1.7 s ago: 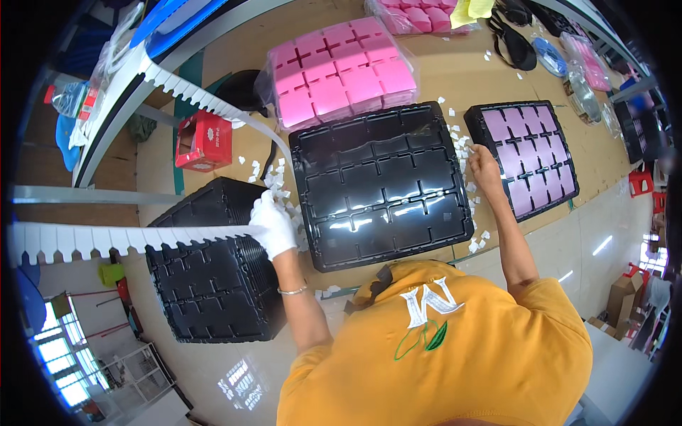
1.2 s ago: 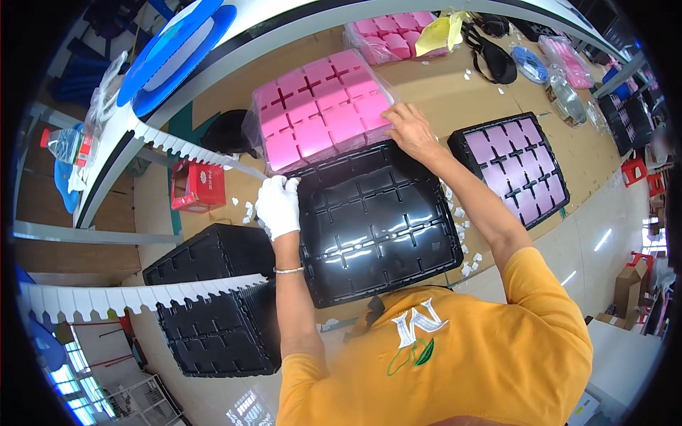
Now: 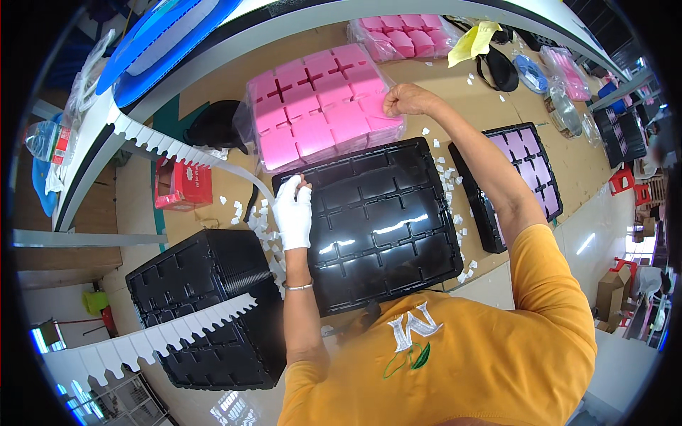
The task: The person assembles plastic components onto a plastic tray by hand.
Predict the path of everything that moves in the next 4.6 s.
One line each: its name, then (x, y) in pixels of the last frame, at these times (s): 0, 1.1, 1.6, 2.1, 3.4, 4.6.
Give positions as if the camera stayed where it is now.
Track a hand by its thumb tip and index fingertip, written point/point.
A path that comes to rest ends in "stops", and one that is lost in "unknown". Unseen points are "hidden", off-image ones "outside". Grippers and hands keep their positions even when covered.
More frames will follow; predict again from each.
pink slotted film sheet: (318, 100) (337, 130) (360, 216) (371, 234) (370, 229) (369, 228)
left hand: (305, 189)/(300, 177) (287, 175)/(280, 168) (311, 277)/(289, 259) (314, 300)/(300, 283) (343, 304)/(321, 285) (316, 302)/(302, 292)
right hand: (390, 117)/(388, 113) (440, 147)/(437, 139) (446, 237)/(445, 233) (445, 213)/(441, 209) (439, 258)/(444, 236) (452, 240)/(460, 220)

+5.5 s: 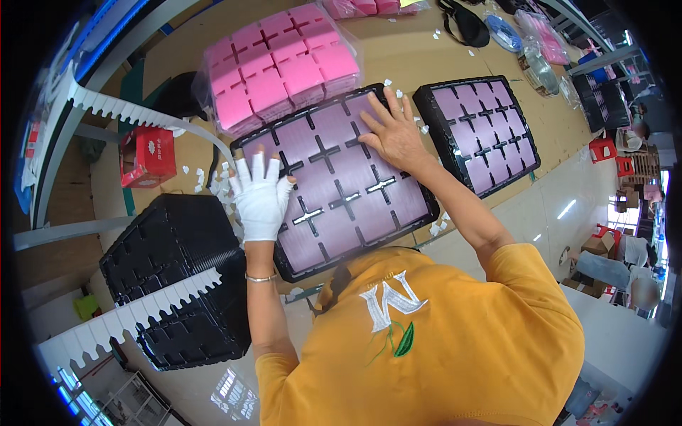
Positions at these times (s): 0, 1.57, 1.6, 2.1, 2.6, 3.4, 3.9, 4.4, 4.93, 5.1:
black plastic tray: (336, 181) (386, 166) (407, 155) (494, 133) (487, 128) stops
pink slotted film sheet: (336, 181) (381, 164) (402, 153) (494, 133) (489, 128) stops
strip of white adhesive tabs: (139, 114) (139, 114) (139, 114) (139, 114) (139, 114) (137, 101) (139, 180) (176, 183) (171, 175) (178, 188)
small white adhesive tab: hidden hidden hidden hidden hidden hidden hidden hidden (262, 216) (264, 160)
left hand: (285, 179)/(268, 159) (257, 192)/(255, 183) (279, 183)/(275, 173) (423, 147)/(412, 135) (428, 151)/(418, 141) (199, 145)/(199, 140) (224, 240)/(225, 231) (272, 237)/(286, 238) (258, 248)/(262, 244) (240, 257)/(242, 251)
right hand: (366, 137)/(371, 112) (444, 121)/(442, 120) (459, 118)/(457, 118) (516, 120)/(513, 121) (511, 115)/(512, 115) (360, 101)/(350, 76) unknown

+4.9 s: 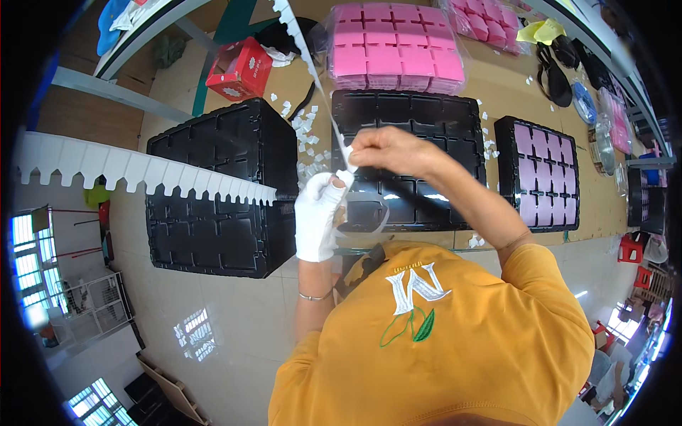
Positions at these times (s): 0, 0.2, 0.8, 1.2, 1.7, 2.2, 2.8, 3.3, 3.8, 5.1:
strip of white adhesive tabs: (314, 75) (322, 87) (287, 96) (296, 102) (298, 117) (282, 135) (287, 133) (269, 78) (258, 72) (287, 19)
small white adhesive tab: (350, 158) (365, 117) (355, 119) stops
small white adhesive tab: hidden hidden hidden (313, 155) (341, 173) (348, 187) (356, 203) stops
small white adhesive tab: hidden hidden hidden hidden hidden hidden (302, 204) (469, 137) (461, 122) (463, 120)
left hand: (336, 182)/(336, 182) (317, 181)/(316, 180) (297, 193)/(308, 194) (313, 191)/(329, 201) (296, 183)/(302, 184) (285, 198)/(305, 202) (281, 208)/(308, 225) (269, 204)/(270, 201) (289, 206)/(291, 208) (281, 201)/(257, 189)
right hand: (351, 156)/(352, 158) (363, 117)/(365, 116) (349, 114)/(352, 106) (318, 166)/(318, 174) (347, 175)/(353, 175) (358, 200)/(355, 188) (306, 199)/(313, 200) (465, 139)/(470, 134) (460, 117)/(458, 114) (445, 167)/(449, 166)

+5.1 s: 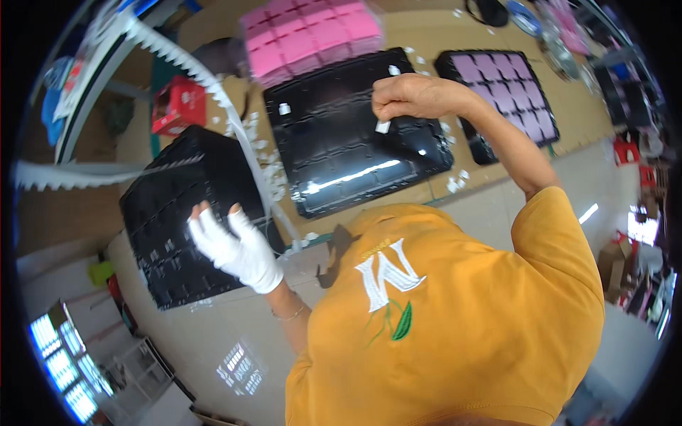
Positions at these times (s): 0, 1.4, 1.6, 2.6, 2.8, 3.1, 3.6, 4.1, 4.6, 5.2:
small white adhesive tab: (383, 126) (423, 142) (427, 147) stops
left hand: (234, 207)/(209, 203) (308, 214)/(302, 199) (307, 208)/(305, 199) (306, 192)/(305, 185) (305, 192)/(305, 186) (307, 191)/(307, 183) (257, 177)/(249, 166) (282, 114)/(278, 109) stops
right hand: (383, 119)/(388, 117) (437, 157)/(421, 147) (444, 152)/(428, 140) (452, 146)/(436, 133) (452, 148)/(436, 135) (447, 147)/(432, 134) (447, 145)/(434, 131) (447, 145)/(436, 132) (445, 140)/(435, 128) (444, 145)/(434, 133)

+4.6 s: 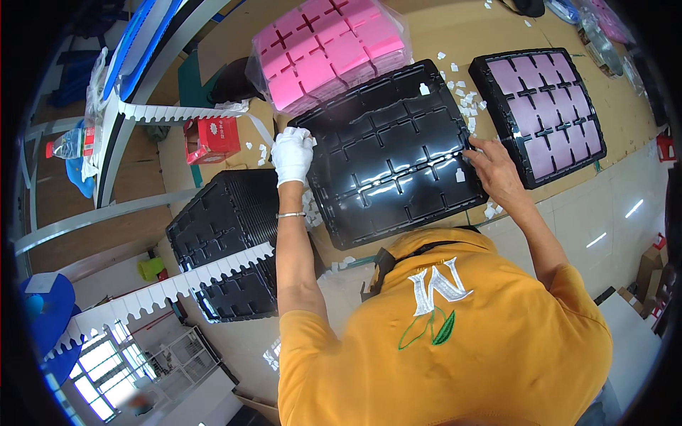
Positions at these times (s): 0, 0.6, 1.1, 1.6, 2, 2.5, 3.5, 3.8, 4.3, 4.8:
left hand: (309, 141)/(307, 135) (309, 139)/(307, 136) (311, 142)/(310, 137) (271, 162)/(262, 155) (415, 93)/(408, 89) (417, 95)/(413, 89) (414, 89)/(410, 89) (417, 92)/(413, 90) (280, 167)/(270, 162) (398, 193)/(399, 185)
right hand: (480, 165)/(469, 153) (479, 170)/(469, 158) (482, 172)/(472, 160) (486, 166)/(478, 154) (472, 155)/(467, 144) (479, 152)/(475, 141) (481, 154)/(476, 145) (482, 157)/(477, 147) (499, 164)/(495, 155) (464, 175)/(457, 172)

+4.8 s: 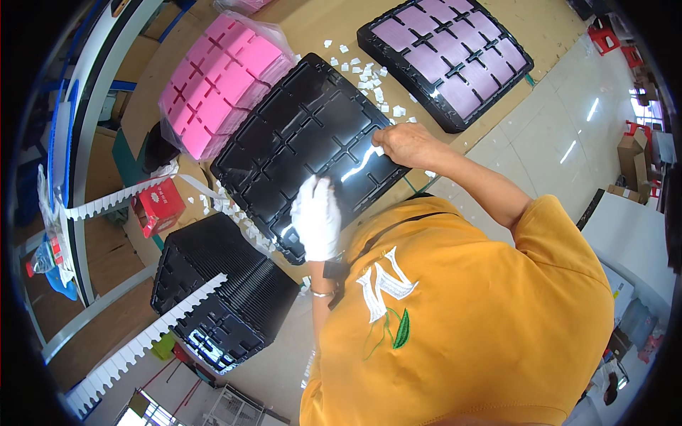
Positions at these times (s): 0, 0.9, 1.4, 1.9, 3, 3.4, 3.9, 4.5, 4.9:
pink slotted film sheet: (222, 85) (222, 85) (222, 85) (222, 85) (222, 85) (222, 85) (222, 85) (214, 77) (245, 84)
left hand: (327, 191)/(324, 182) (378, 153)/(370, 148) (375, 148)/(371, 147) (369, 151)/(364, 137) (298, 246)/(287, 240) (286, 255)/(276, 249) (235, 167)/(230, 162) (216, 109)/(242, 89) (218, 154)/(211, 153)
right hand: (386, 146)/(380, 145) (401, 134)/(398, 132) (402, 137)/(398, 133) (399, 140)/(397, 135) (385, 139)/(384, 135) (415, 119)/(415, 116) (294, 62)/(285, 46) (236, 41)/(233, 37) (305, 57)/(297, 56)

